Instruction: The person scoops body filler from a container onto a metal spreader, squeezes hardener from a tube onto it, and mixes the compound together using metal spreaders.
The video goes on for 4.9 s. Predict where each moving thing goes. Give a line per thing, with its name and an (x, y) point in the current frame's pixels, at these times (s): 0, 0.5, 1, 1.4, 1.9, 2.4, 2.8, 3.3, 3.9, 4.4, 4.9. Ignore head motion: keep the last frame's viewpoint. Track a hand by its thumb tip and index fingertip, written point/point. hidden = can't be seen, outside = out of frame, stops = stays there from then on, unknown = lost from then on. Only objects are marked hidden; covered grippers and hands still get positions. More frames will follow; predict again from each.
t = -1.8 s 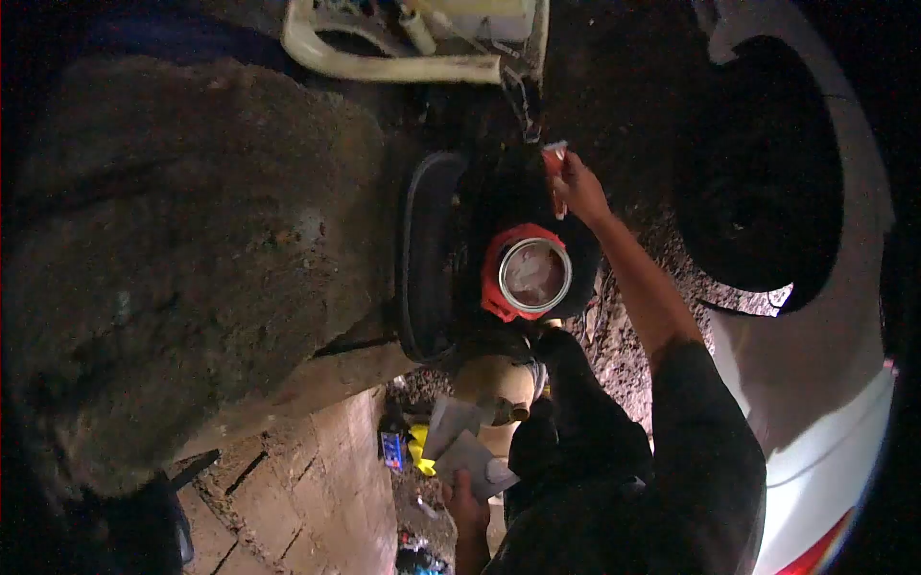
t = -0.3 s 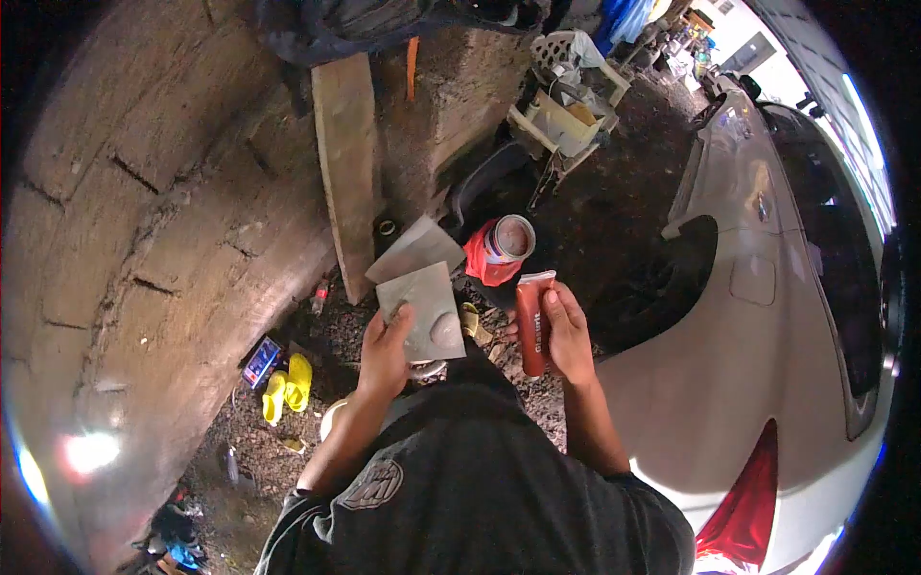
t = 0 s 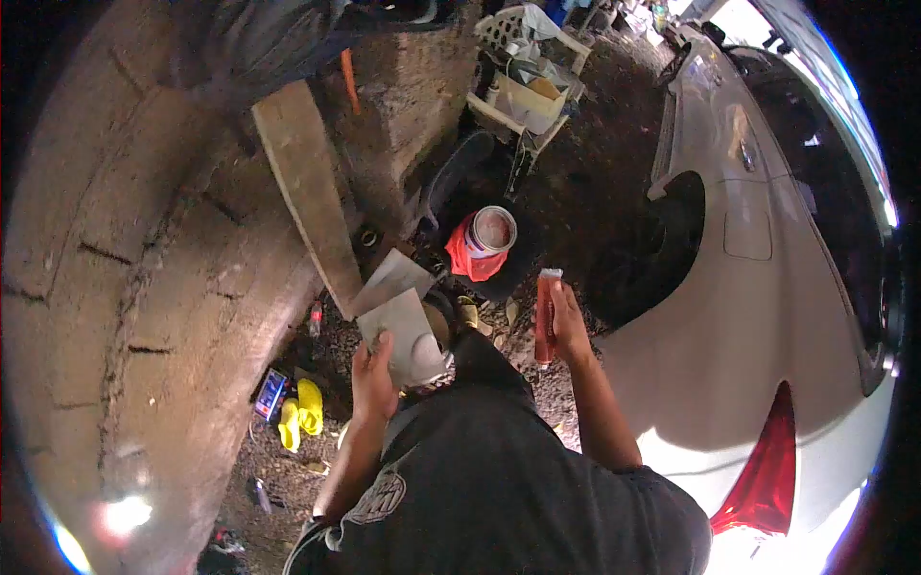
red hardener tube: (547, 316) (544, 229) (477, 197) stops
metal spreader with filler blob: (401, 339) (423, 266) (444, 271) (446, 278) (477, 278) (436, 300) (424, 259) (440, 232) (439, 245) (474, 242) (521, 168)
plain metal spreader: (391, 280) (413, 230) (429, 253) (429, 260) (478, 230) (540, 224) (504, 224) (491, 228) (514, 221) (551, 183) (590, 159)
left hand: (382, 332)/(382, 325) (423, 259)/(407, 260) (441, 265)/(432, 272) (444, 271)/(438, 281) (472, 266)/(458, 261) (426, 286)/(415, 285) (414, 243)/(407, 247) (430, 216)/(420, 223) (432, 233)/(424, 240) (466, 225)/(467, 236) (502, 149)/(513, 158)
right hand: (555, 286)/(547, 286) (542, 231)/(548, 223) (483, 195)/(487, 192) (479, 188)/(486, 190) (503, 218)/(479, 226) (545, 224)/(543, 219) (513, 224)/(513, 220) (497, 220)/(494, 221) (518, 217)/(515, 213) (558, 180)/(554, 173) (605, 161)/(590, 138)

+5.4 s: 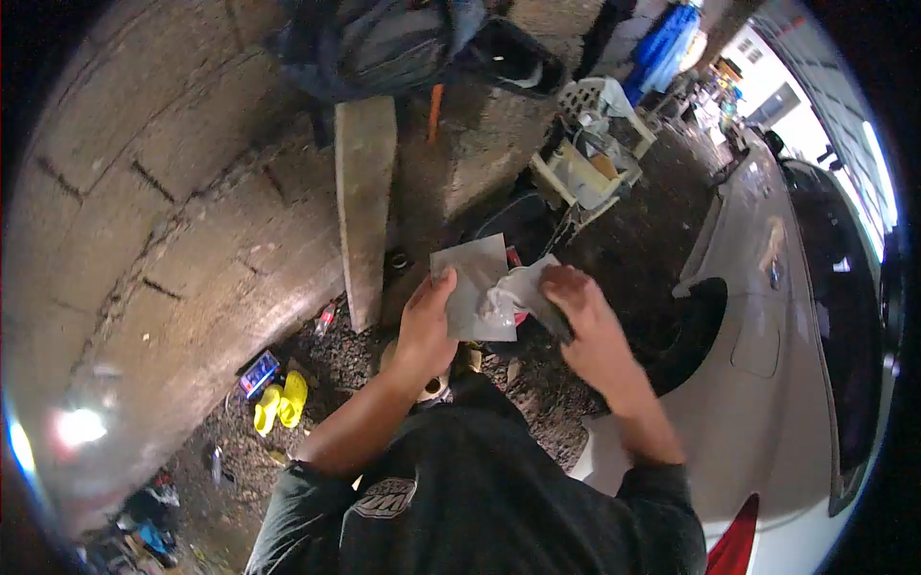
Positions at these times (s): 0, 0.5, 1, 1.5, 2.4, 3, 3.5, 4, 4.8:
red hardener tube: (512, 257) (512, 257) (512, 257) (512, 257) (512, 257) (512, 257) (512, 257) (514, 259) (564, 309)
metal spreader with filler blob: (475, 289) (397, 370) (391, 363) (378, 338) (443, 367) (467, 302) (464, 298) (462, 305) (437, 331)
plain metal spreader: (538, 295) (457, 369) (441, 351) (459, 392) (494, 308) (477, 271) (462, 280) (458, 290) (449, 292)
left hand: (444, 272)/(461, 267) (373, 360)/(383, 347) (374, 360)/(376, 344) (366, 342)/(366, 328) (419, 353)/(428, 345) (459, 291)/(456, 290) (454, 282)/(451, 290) (453, 290)/(449, 298) (426, 318)/(425, 315)
right hand: (562, 326)/(547, 290) (461, 391)/(436, 376) (457, 373)/(428, 365) (465, 410)/(444, 403) (510, 309)/(494, 296) (569, 272)/(543, 273) (530, 264)/(533, 265) (517, 262)/(521, 265) (557, 320)/(553, 317)

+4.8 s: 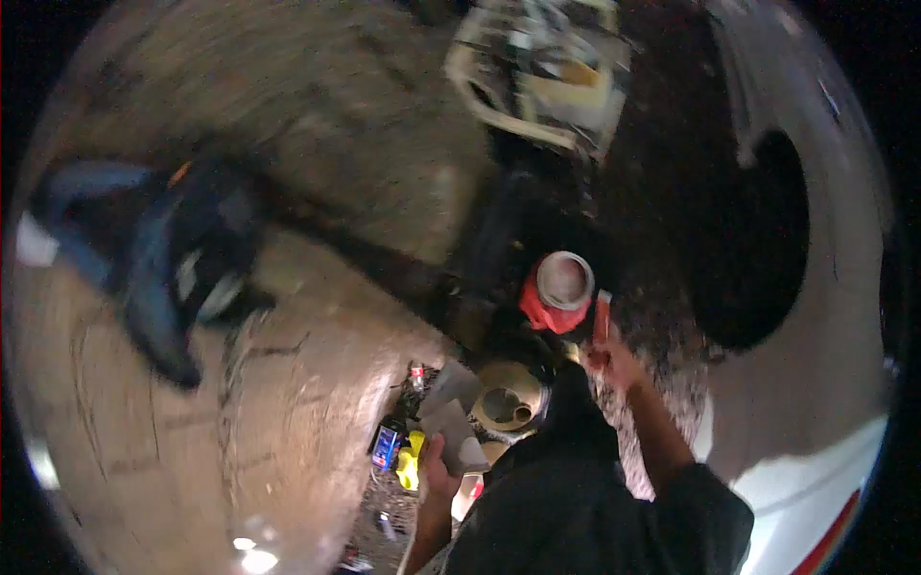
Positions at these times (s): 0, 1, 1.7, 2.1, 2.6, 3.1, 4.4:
red hardener tube: (602, 322) (415, 476) (425, 471) (417, 453) (385, 490) (360, 530) (356, 572)
metal spreader with filler blob: (453, 438) outside (440, 569) (422, 552) (397, 571) outside outside
plain metal spreader: (450, 390) outside (397, 569) (377, 550) (353, 571) (346, 572) (337, 573)
left hand: (433, 436)/(437, 425) outside/(417, 569) outside/(427, 559) (406, 567)/(408, 542) outside/(382, 564) outside/(385, 570) outside/(368, 569)
right hand: (597, 341)/(593, 335) (398, 472)/(407, 478) (409, 467)/(418, 472) (401, 445)/(408, 454) (376, 495)/(378, 485) (351, 535)/(347, 524) outside/(360, 568)

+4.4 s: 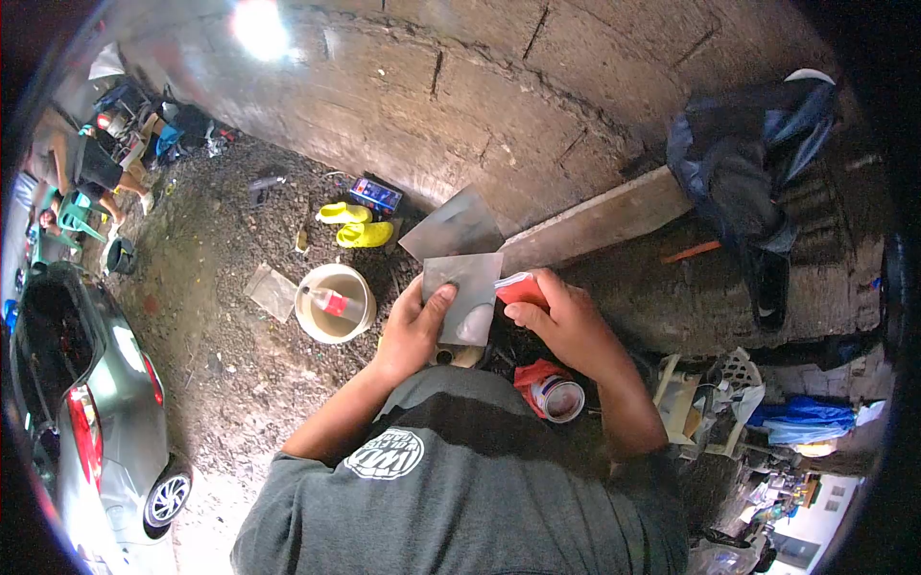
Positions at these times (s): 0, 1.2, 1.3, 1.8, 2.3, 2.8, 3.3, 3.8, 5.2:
red hardener tube: (521, 292) (493, 297) (493, 298) (497, 294) (495, 295) (538, 264) (546, 337) (549, 392) (589, 378)
metal spreader with filler blob: (460, 298) (453, 299) (453, 299) (452, 301) (458, 303) (457, 303) (460, 296) (511, 315) (548, 364)
plain metal spreader: (453, 229) (444, 226) (445, 226) (446, 228) (454, 233) (444, 241) (448, 235) (518, 259) (554, 344)
left hand: (451, 285)/(457, 273) (440, 284)/(452, 275) (440, 284)/(452, 275) (442, 285)/(453, 277) (449, 293)/(448, 292) (442, 286)/(452, 284) (446, 279)/(452, 278) (490, 320)/(490, 295) (554, 361)/(546, 352)
right hand: (516, 301)/(520, 295) (497, 297)/(515, 302) (497, 296)/(517, 300) (498, 294)/(515, 297) (499, 295)/(514, 294) (535, 266)/(538, 269) (579, 303)/(558, 305) (564, 372)/(557, 365) (588, 381)/(588, 386)

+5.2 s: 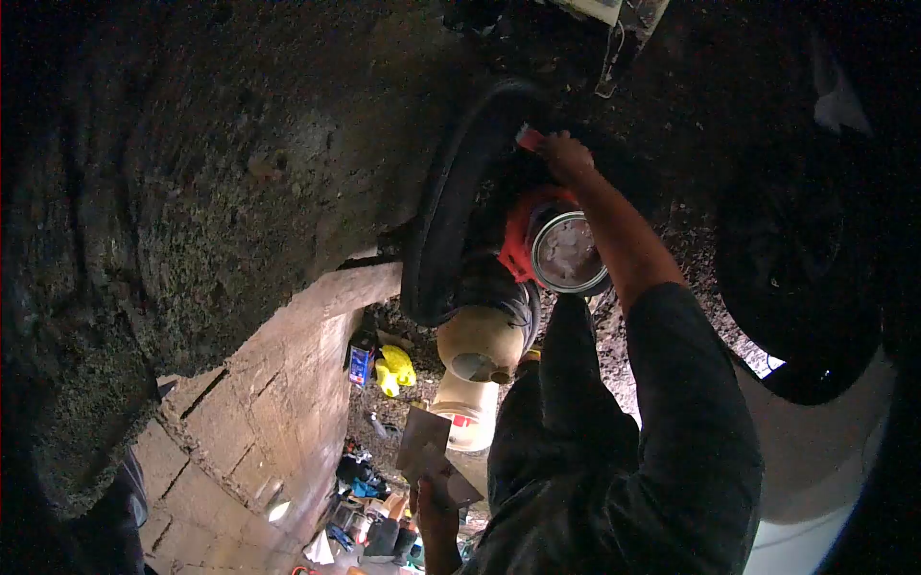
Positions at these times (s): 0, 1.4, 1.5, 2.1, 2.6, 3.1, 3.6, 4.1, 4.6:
metal spreader with filler blob: (445, 483) outside outside outside outside outside outside outside outside
plain metal spreader: (423, 438) outside outside outside outside outside outside outside outside
left hand: (439, 480)/(432, 470) outside outside outside outside outside outside outside outside
right hand: (541, 148)/(553, 139) (459, 354)/(461, 340) (453, 344)/(452, 332) (488, 419)/(488, 405) (419, 501)/(415, 493) (435, 514)/(429, 505) (455, 560)/(454, 545) outside outside

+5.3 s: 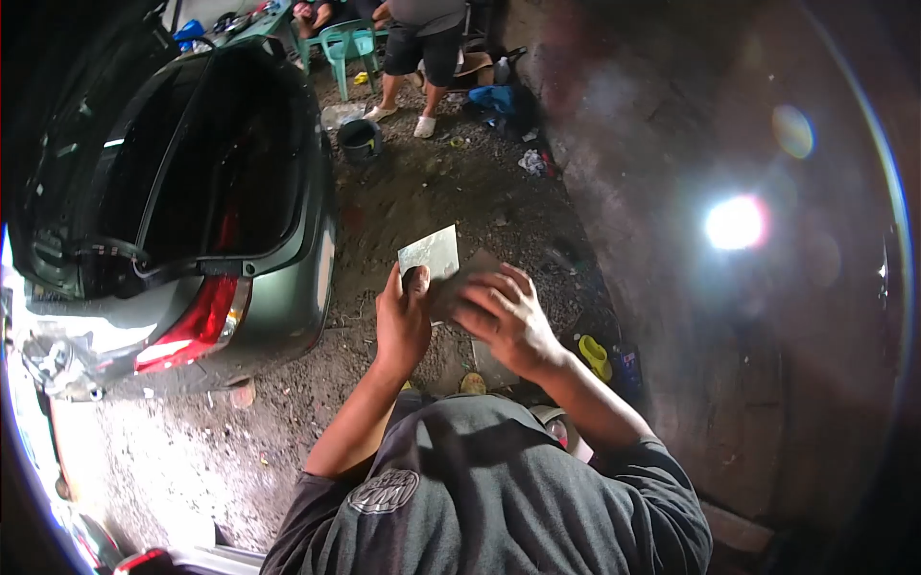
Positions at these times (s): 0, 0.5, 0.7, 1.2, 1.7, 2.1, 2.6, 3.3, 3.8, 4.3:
metal spreader with filler blob: (430, 269) (393, 263) (386, 281) (398, 272) (439, 261) (456, 294) (484, 297) (457, 291) (467, 292) (463, 278)
plain metal spreader: (468, 287) (415, 298) (415, 302) (429, 302) (467, 340) (538, 288) (535, 295) (534, 292) (526, 297) (499, 326)
left hand: (422, 271)/(427, 264) (375, 248)/(387, 249) (373, 267)/(386, 265) (390, 264)/(397, 259) (434, 259)/(431, 224) (444, 277)/(447, 271) (476, 281)/(476, 252) (440, 276)/(445, 269) (462, 285)/(469, 261) (453, 268)/(452, 260)
right hand: (472, 328)/(456, 312) (409, 342)/(388, 310) (419, 345)/(397, 306) (424, 341)/(406, 320) (464, 378)/(451, 354) (531, 323)/(520, 295) (529, 324)/(522, 304) (533, 321)/(516, 293) (523, 329)/(510, 310) (492, 361)/(485, 337)

